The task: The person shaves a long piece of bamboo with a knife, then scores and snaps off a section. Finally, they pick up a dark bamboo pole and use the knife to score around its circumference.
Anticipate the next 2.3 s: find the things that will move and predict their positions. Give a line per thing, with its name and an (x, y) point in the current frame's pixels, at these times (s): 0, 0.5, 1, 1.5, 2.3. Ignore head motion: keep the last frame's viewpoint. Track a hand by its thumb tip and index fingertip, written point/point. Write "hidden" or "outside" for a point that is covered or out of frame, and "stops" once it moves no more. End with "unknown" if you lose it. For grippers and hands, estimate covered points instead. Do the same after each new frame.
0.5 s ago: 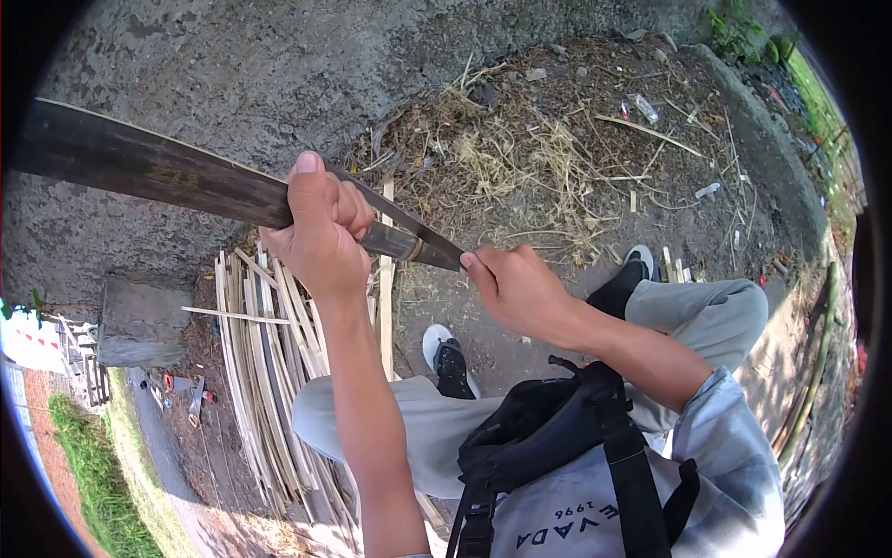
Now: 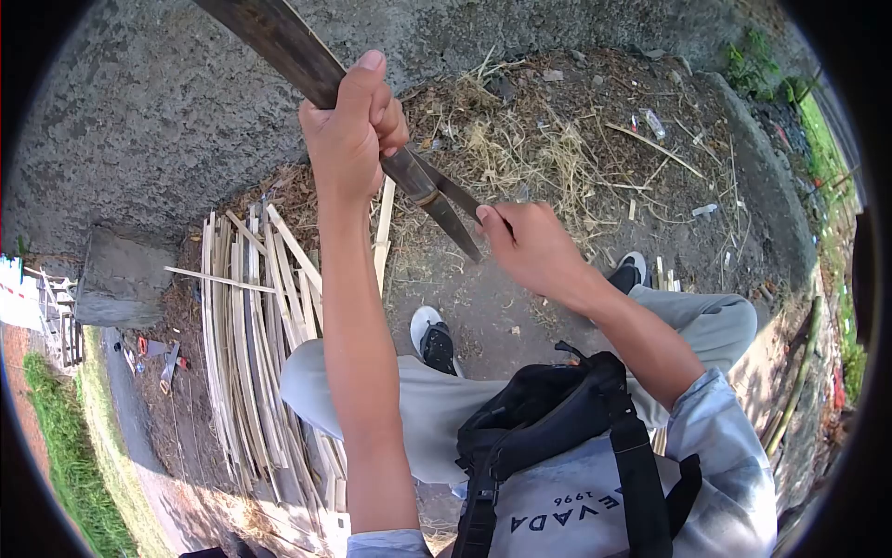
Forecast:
long dark bamboo piece: (332, 91) (417, 132) (438, 130) (447, 112) (423, 139)
knife with wooden handle: (467, 204) (489, 196) (505, 198) (524, 193) (483, 206)
left hand: (372, 55)/(362, 117) (439, 23)/(415, 79) (464, 5)/(446, 51) outside/(452, 31) (412, 40)/(411, 73)
right hand: (489, 211)/(498, 237) (504, 204)/(511, 230) (505, 214)/(516, 237) (527, 215)/(531, 226) (500, 218)/(504, 246)

